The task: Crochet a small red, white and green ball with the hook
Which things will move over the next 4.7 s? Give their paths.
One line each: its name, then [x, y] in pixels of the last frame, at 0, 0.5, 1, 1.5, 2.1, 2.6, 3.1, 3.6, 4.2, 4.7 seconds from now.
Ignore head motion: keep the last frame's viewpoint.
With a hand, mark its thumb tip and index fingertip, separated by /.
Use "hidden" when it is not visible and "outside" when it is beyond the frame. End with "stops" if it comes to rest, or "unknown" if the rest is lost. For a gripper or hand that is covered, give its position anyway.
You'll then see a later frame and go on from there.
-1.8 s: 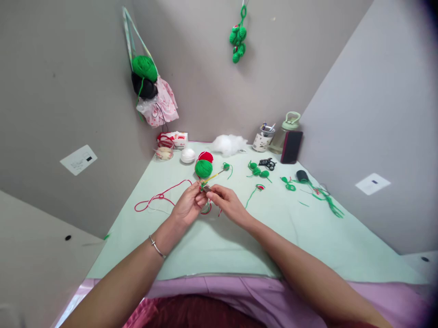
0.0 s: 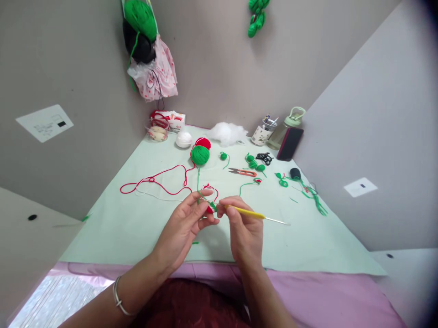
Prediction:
yellow-handled crochet hook: [249, 213] [251, 207] [264, 245] [268, 220] [261, 221] [268, 217] [259, 218] [260, 218] [260, 220] [261, 229]
small red, white and green crochet piece: [211, 209] [217, 213] [216, 215] [217, 214] [220, 216] [214, 212] [219, 219] [222, 219] [223, 225] [224, 224]
left hand: [213, 201]/[213, 193] [218, 209]/[216, 192] [218, 213]/[214, 194] [219, 208]/[217, 194] [221, 212]/[220, 196] [219, 208]/[218, 196] [221, 212]/[221, 194] [227, 218]/[221, 198] [228, 221]/[226, 205] [228, 224]/[215, 187]
right hand: [226, 206]/[218, 204] [238, 202]/[226, 207] [234, 225]/[220, 223] [239, 212]/[228, 214] [237, 211]/[227, 214] [239, 211]/[230, 211] [237, 212]/[227, 212] [236, 211]/[227, 211] [236, 211]/[228, 210] [230, 219]/[225, 219]

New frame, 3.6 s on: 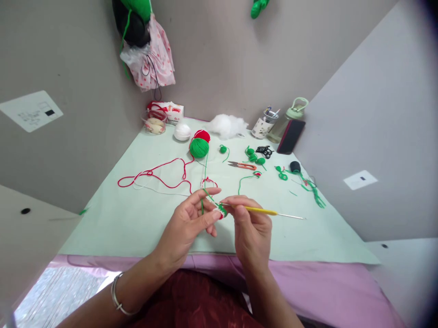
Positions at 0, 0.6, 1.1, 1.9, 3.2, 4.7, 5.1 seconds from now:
yellow-handled crochet hook: [260, 210] [260, 213] [261, 221] [275, 220] [255, 238] [261, 220] [270, 212]
left hand: [227, 210]/[221, 191] [228, 213]/[226, 198] [228, 217]/[215, 180] [221, 208]/[217, 186] [221, 203]/[222, 189] [227, 209]/[223, 189] [222, 205]/[221, 191]
right hand: [236, 204]/[227, 203] [236, 204]/[228, 202] [230, 212]/[225, 212] [247, 212]/[237, 213] [233, 215]/[224, 209] [235, 210]/[225, 207] [242, 208]/[233, 208]

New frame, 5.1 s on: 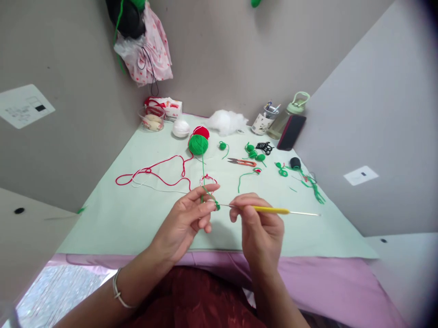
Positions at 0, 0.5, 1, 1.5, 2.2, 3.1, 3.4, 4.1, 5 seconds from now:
yellow-handled crochet hook: [270, 210] [269, 206] [265, 230] [245, 241] [271, 211] [262, 208] [247, 238] [257, 204] [272, 210]
left hand: [221, 203]/[220, 189] [220, 205]/[220, 190] [220, 203]/[219, 189] [222, 203]/[222, 189] [221, 205]/[220, 189] [223, 209]/[223, 192] [228, 210]/[223, 191] [227, 212]/[224, 191] [224, 207]/[223, 192]
right hand: [241, 206]/[232, 206] [249, 203]/[236, 205] [236, 212]/[225, 208] [230, 213]/[221, 207] [245, 207]/[233, 207] [239, 204]/[228, 203] [229, 213]/[218, 209] [238, 201]/[227, 201] [249, 206]/[239, 206]

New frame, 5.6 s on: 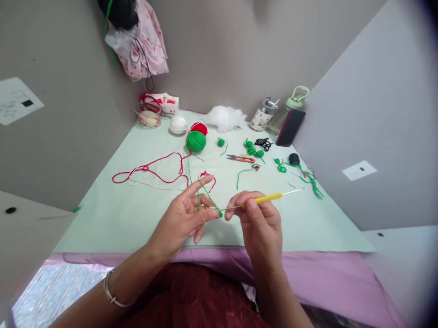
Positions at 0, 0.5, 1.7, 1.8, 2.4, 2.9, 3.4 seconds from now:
yellow-handled crochet hook: [264, 199] [259, 205] [274, 214] [275, 214] [271, 236] [273, 226] [271, 212]
left hand: [225, 211]/[213, 177] [227, 214]/[207, 172] [220, 203]/[213, 204] [220, 203]/[212, 205] [219, 204]/[213, 206] [230, 213]/[217, 200] [224, 207]/[214, 205]
right hand: [248, 199]/[238, 207] [244, 202]/[233, 205] [248, 206]/[238, 207] [248, 206]/[237, 206] [237, 217]/[227, 213] [242, 211]/[232, 210] [248, 205]/[239, 205]

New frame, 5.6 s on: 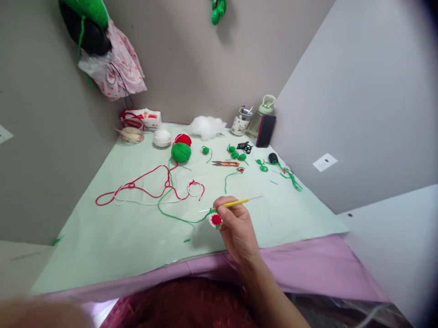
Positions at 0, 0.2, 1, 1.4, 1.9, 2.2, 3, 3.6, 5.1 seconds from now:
yellow-handled crochet hook: [233, 203] [232, 203] [230, 226] [232, 229] [237, 206] [239, 206] [231, 217] [227, 212] [219, 239]
small red, white and green crochet piece: [216, 220] [215, 223] [195, 213] [197, 214] [195, 215] [193, 216] [196, 214] [197, 216] [191, 218]
right hand: [218, 206]/[219, 206] [218, 207]/[218, 209] [201, 214]/[198, 212] [205, 217]/[196, 214] [217, 205]/[209, 206] [217, 207]/[206, 211] [205, 210]/[196, 212] [207, 208]/[198, 210] [203, 214]/[192, 212]

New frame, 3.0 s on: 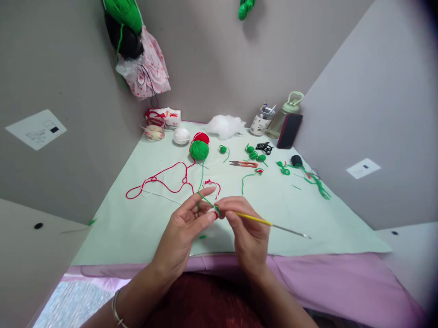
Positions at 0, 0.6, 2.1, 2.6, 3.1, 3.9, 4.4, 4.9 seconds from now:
yellow-handled crochet hook: [255, 219] [250, 214] [241, 240] [249, 206] [255, 198] [259, 203] [265, 214] [261, 208]
small red, white and green crochet piece: [217, 212] [218, 214] [212, 215] [215, 213] [214, 213] [213, 216] [212, 214] [208, 212]
right hand: [227, 209]/[218, 210] [228, 207]/[219, 208] [224, 213]/[214, 210] [226, 204]/[218, 204] [241, 200]/[229, 207] [241, 204]/[229, 206] [237, 211]/[225, 212] [235, 207]/[224, 208]

